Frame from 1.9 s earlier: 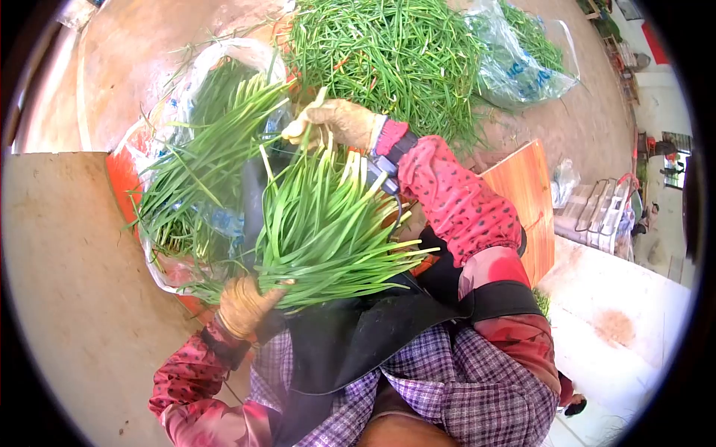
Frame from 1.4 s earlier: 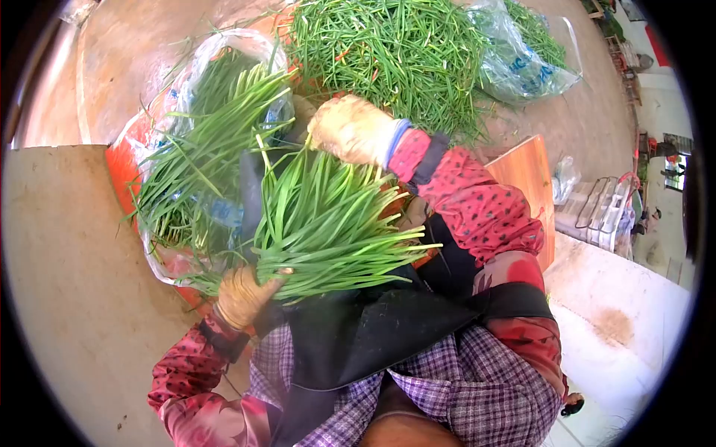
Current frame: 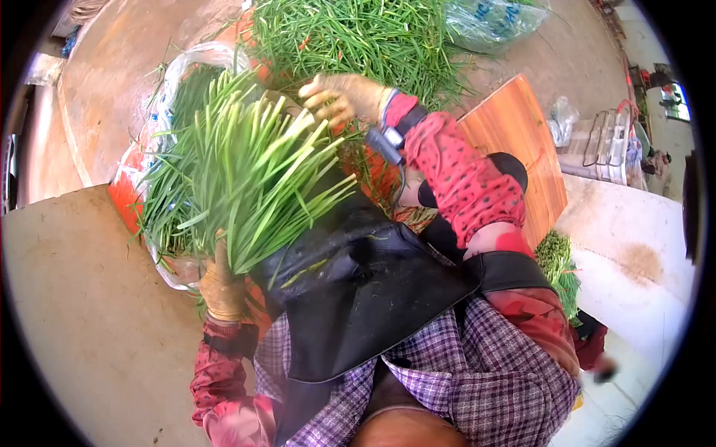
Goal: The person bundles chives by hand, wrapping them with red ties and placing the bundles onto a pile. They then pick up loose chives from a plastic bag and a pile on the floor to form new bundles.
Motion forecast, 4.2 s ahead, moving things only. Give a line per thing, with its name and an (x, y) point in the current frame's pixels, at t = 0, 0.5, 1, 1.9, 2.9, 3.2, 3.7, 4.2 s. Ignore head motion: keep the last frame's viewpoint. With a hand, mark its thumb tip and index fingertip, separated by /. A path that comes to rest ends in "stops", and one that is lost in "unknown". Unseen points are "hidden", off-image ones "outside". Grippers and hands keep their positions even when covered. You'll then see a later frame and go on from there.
bunch of green chives: (255, 184) (246, 181) (265, 184) (276, 193) (271, 197) (263, 188) (371, 66) (335, 211)
left hand: (237, 264)/(217, 232) (240, 267)/(220, 232) (236, 266)/(245, 232) (239, 262)/(256, 238) (238, 262)/(254, 241) (205, 213)/(229, 175) (238, 129)/(301, 61) (252, 298)/(249, 262)
right hand: (315, 80)/(304, 94) (306, 165)/(308, 177) (320, 87)/(314, 87) (311, 90)/(318, 85) (343, 77)/(342, 72) (358, 92)/(348, 101) (301, 117)/(280, 130) (329, 110)/(291, 124)

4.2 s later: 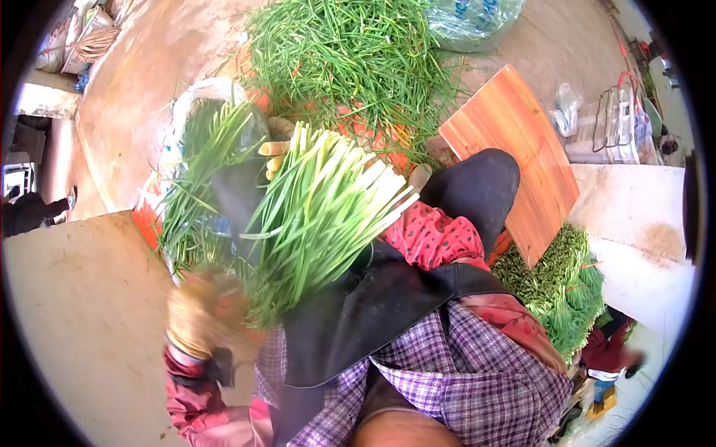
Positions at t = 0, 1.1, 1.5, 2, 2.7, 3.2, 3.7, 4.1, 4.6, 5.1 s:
bunch of green chives: (313, 218) (309, 232) (300, 230) (298, 223) (293, 243) (292, 247) (288, 246) (290, 242) (286, 242) (268, 239)
left hand: (242, 298)/(237, 265) (283, 253)/(302, 231) (277, 249)/(283, 225) (289, 260)/(287, 241) (267, 264)/(288, 247) (267, 263)/(287, 248) (263, 265)/(281, 247) (272, 264)/(283, 238) (267, 263)/(278, 242) (247, 259)/(265, 247)
right hand: (300, 129)/(272, 145) (384, 145)/(383, 126) (344, 206)/(315, 170) (279, 176)/(269, 167) (313, 219)/(307, 206) (310, 230)/(309, 219) (398, 38)/(401, 21) (267, 203)/(269, 186) (303, 69)/(300, 68) (327, 224)/(324, 222)

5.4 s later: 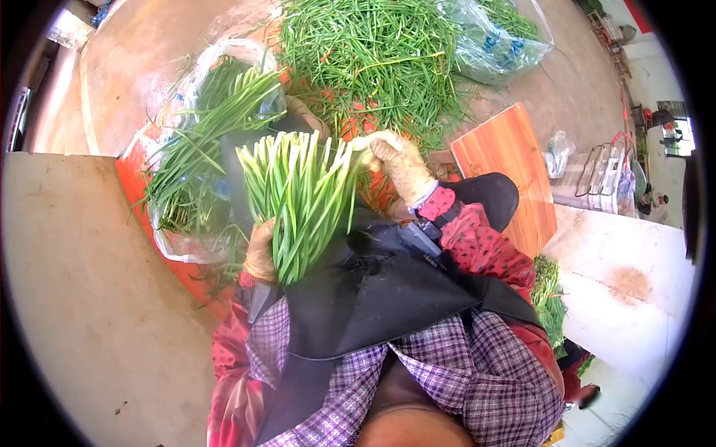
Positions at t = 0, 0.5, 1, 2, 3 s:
bunch of green chives: (298, 203) (330, 191) (329, 195) (364, 186) (363, 97)
left hand: (274, 221)/(289, 206) (336, 215)/(338, 177) (310, 148)/(324, 145) (306, 187)/(296, 178) (351, 92)/(413, 105)
right hand: (370, 145)/(355, 144) (332, 119)/(336, 88) (350, 117)/(329, 98) (426, 79)/(421, 80) (372, 129)/(384, 118)

